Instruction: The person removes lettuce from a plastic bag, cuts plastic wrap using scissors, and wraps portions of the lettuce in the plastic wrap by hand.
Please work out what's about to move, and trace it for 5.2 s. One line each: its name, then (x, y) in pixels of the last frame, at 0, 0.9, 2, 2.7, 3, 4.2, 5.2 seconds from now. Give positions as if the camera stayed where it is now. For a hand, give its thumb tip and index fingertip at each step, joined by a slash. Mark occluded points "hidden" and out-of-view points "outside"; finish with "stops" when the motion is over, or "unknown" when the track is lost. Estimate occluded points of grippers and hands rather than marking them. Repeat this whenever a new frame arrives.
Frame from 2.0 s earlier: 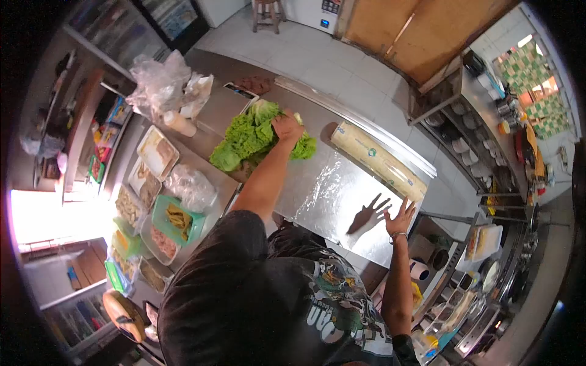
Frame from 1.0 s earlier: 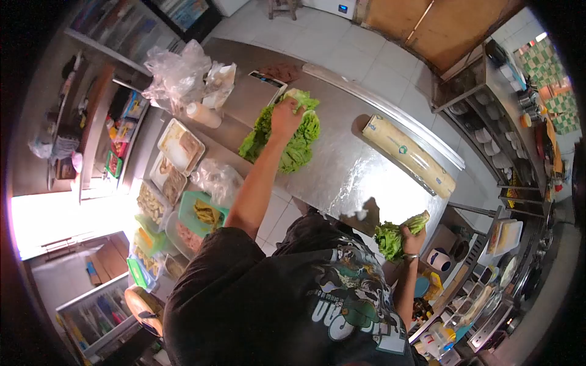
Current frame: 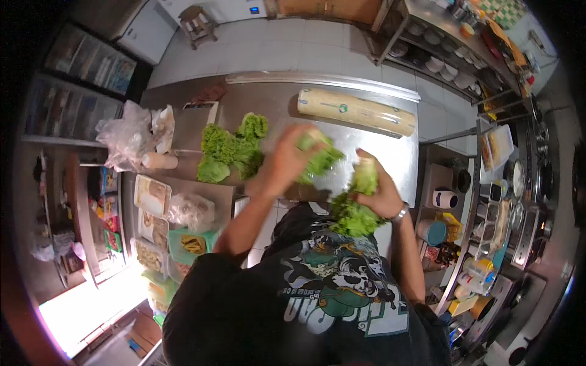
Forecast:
green lettuce bunch: (359, 201) (368, 198) (363, 174) (370, 173) stops
left hand: (319, 145)/(312, 126) (369, 215)/(379, 176) (357, 183)/(375, 166) (364, 184)/(382, 167) (363, 178)/(380, 164) (363, 174)/(376, 163) (363, 184)/(380, 168)
right hand: (356, 196)/(362, 153) (359, 201)/(381, 175) (381, 204)/(378, 207) (381, 207)/(379, 207) (383, 210)/(379, 212) (395, 190)/(392, 195) (361, 155)/(358, 159)

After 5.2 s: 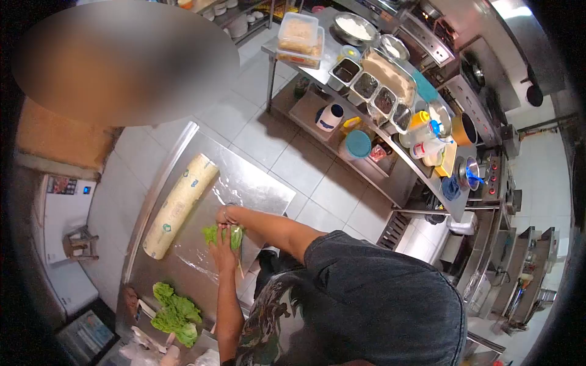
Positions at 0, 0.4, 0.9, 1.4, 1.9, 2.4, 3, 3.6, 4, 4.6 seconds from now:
green lettuce bunch: (224, 236) (225, 233) (226, 242) (219, 245) (218, 249) (218, 246) (218, 237) (208, 238) (206, 229) (204, 236)
left hand: (237, 247)/(227, 227) (233, 246)/(221, 228) (236, 246)/(221, 227) (219, 275)/(200, 279) (225, 292)/(216, 288) (213, 240)/(207, 233) (228, 248)/(214, 235) (208, 226)/(207, 223) (208, 232)/(193, 221) (196, 239)/(201, 237)
right hand: (217, 223)/(220, 227) (237, 208)/(228, 200) (251, 250)/(222, 237) (239, 246)/(219, 228) (239, 248)/(214, 234) (235, 240)/(218, 231) (234, 242)/(213, 234) (225, 235)/(201, 222) (214, 223)/(197, 218) (217, 229)/(201, 217)

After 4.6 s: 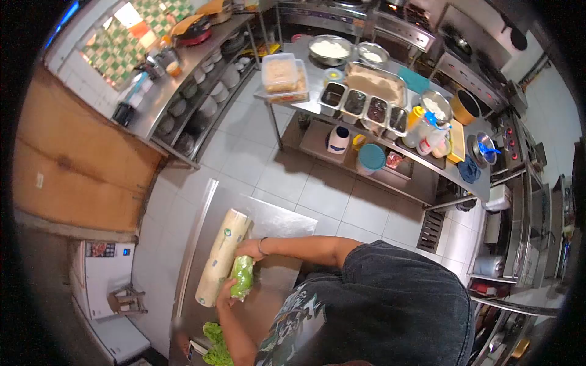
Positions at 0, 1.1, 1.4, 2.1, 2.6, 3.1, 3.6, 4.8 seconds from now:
green lettuce bunch: (242, 275) (232, 263) (227, 253) (226, 252) (221, 246) (213, 257) (219, 265) (201, 255)
large roll of plastic wrap: (223, 257) (238, 270) (239, 264) (240, 259) (237, 256) (235, 259) (236, 262) (220, 253)
left hand: (234, 278)/(239, 277) (244, 274)/(220, 260) (234, 265)/(217, 249) (235, 252)/(218, 249) (230, 242)/(215, 241) (213, 240)/(204, 256) (221, 247)/(230, 276) (201, 235)/(211, 257)
right hand: (252, 267)/(236, 259) (222, 254)/(237, 246) (242, 220)/(244, 203) (388, 156)/(388, 159) (319, 89)/(330, 97) (209, 84)/(219, 87) (152, 61)/(152, 58) (151, 101)/(149, 103)

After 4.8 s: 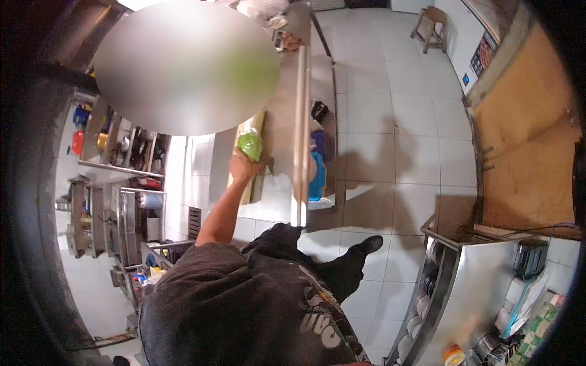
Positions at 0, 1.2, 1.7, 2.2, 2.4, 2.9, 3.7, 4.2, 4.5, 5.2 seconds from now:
green lettuce bunch: (249, 145) (208, 157) (214, 155) (213, 156) (211, 153) (207, 146) (170, 136) (157, 142) (165, 144) (162, 166)
large roll of plastic wrap: (249, 156) (231, 153) stops
scissors with red and black handles: hidden (190, 253) (179, 242) (191, 217) (183, 207) (192, 200) (195, 145) (220, 130) (258, 173) (257, 176)
left hand: (264, 163)/(238, 149) (206, 161)/(216, 158) (209, 158)/(221, 157) (208, 157)/(219, 159) (207, 154)/(217, 156) (201, 148)/(213, 150) (166, 133)/(178, 136) (153, 144)/(165, 146) (159, 154)/(168, 142) (156, 175)/(165, 157)
right hand: (453, 316)/(461, 311) (200, 270)/(192, 259) (180, 252)/(180, 244) (184, 226)/(193, 220) (172, 213)/(188, 208) (189, 217)/(188, 199) (190, 136)/(193, 147) (210, 126)/(223, 125) (247, 179)/(255, 179) (163, 164)/(173, 157)

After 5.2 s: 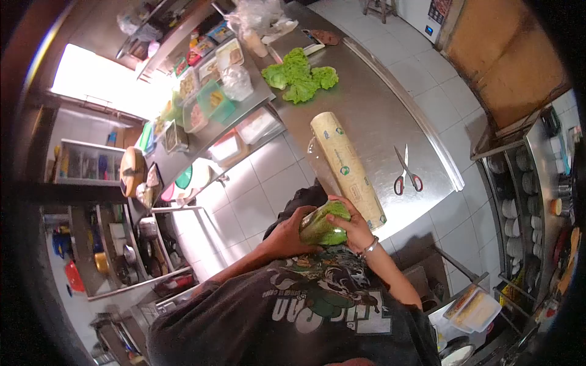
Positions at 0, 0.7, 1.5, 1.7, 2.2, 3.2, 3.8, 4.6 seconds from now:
green lettuce bunch: (324, 225) (350, 51) (344, 48) stops
large roll of plastic wrap: (348, 169) (348, 169) (348, 169) (348, 169) (348, 169) (348, 169) (375, 152) (355, 178)
scissors with red and black handles: (406, 172) (406, 172) (415, 186) (421, 255) (385, 359) hidden hidden hidden
left hand: (315, 247)/(310, 211) (343, 61)/(335, 46) (308, 139)/(311, 129) (310, 147)/(314, 140) (319, 140)/(319, 141) (316, 144)/(316, 147) (362, 81)/(365, 81) (298, 152)/(293, 153)
right hand: (328, 218)/(328, 201) (392, 185)/(420, 176) (405, 188)/(404, 205) (410, 251)/(409, 259) (383, 354)/(381, 360) (358, 209)/(353, 207) (430, 185)/(426, 181) (340, 230)/(340, 234)

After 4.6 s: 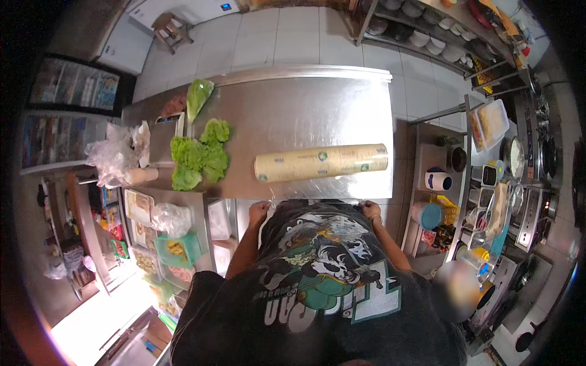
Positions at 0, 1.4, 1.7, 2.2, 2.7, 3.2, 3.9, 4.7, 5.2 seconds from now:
green lettuce bunch: (201, 155) (201, 155) (201, 155) (199, 158) (197, 148) (337, 148) (364, 161) (323, 168) (306, 173)
large roll of plastic wrap: (321, 163) (326, 101) (320, 101) (322, 103) stops
left hand: (270, 202)/(267, 206) (266, 110)/(254, 98) (262, 112)/(248, 105) (183, 150)/(175, 152) (192, 159)/(186, 156) (213, 134)/(204, 133) (182, 139)/(172, 135) (312, 178)/(282, 122) (306, 173)/(297, 157)
right hand: (360, 203)/(362, 205) (379, 116)/(385, 107) (363, 116)/(372, 90) (360, 115)/(367, 89) (335, 117)/(349, 87) (317, 144)/(319, 128) (352, 149)/(352, 143) (298, 163)/(300, 149) (380, 172)/(400, 181)

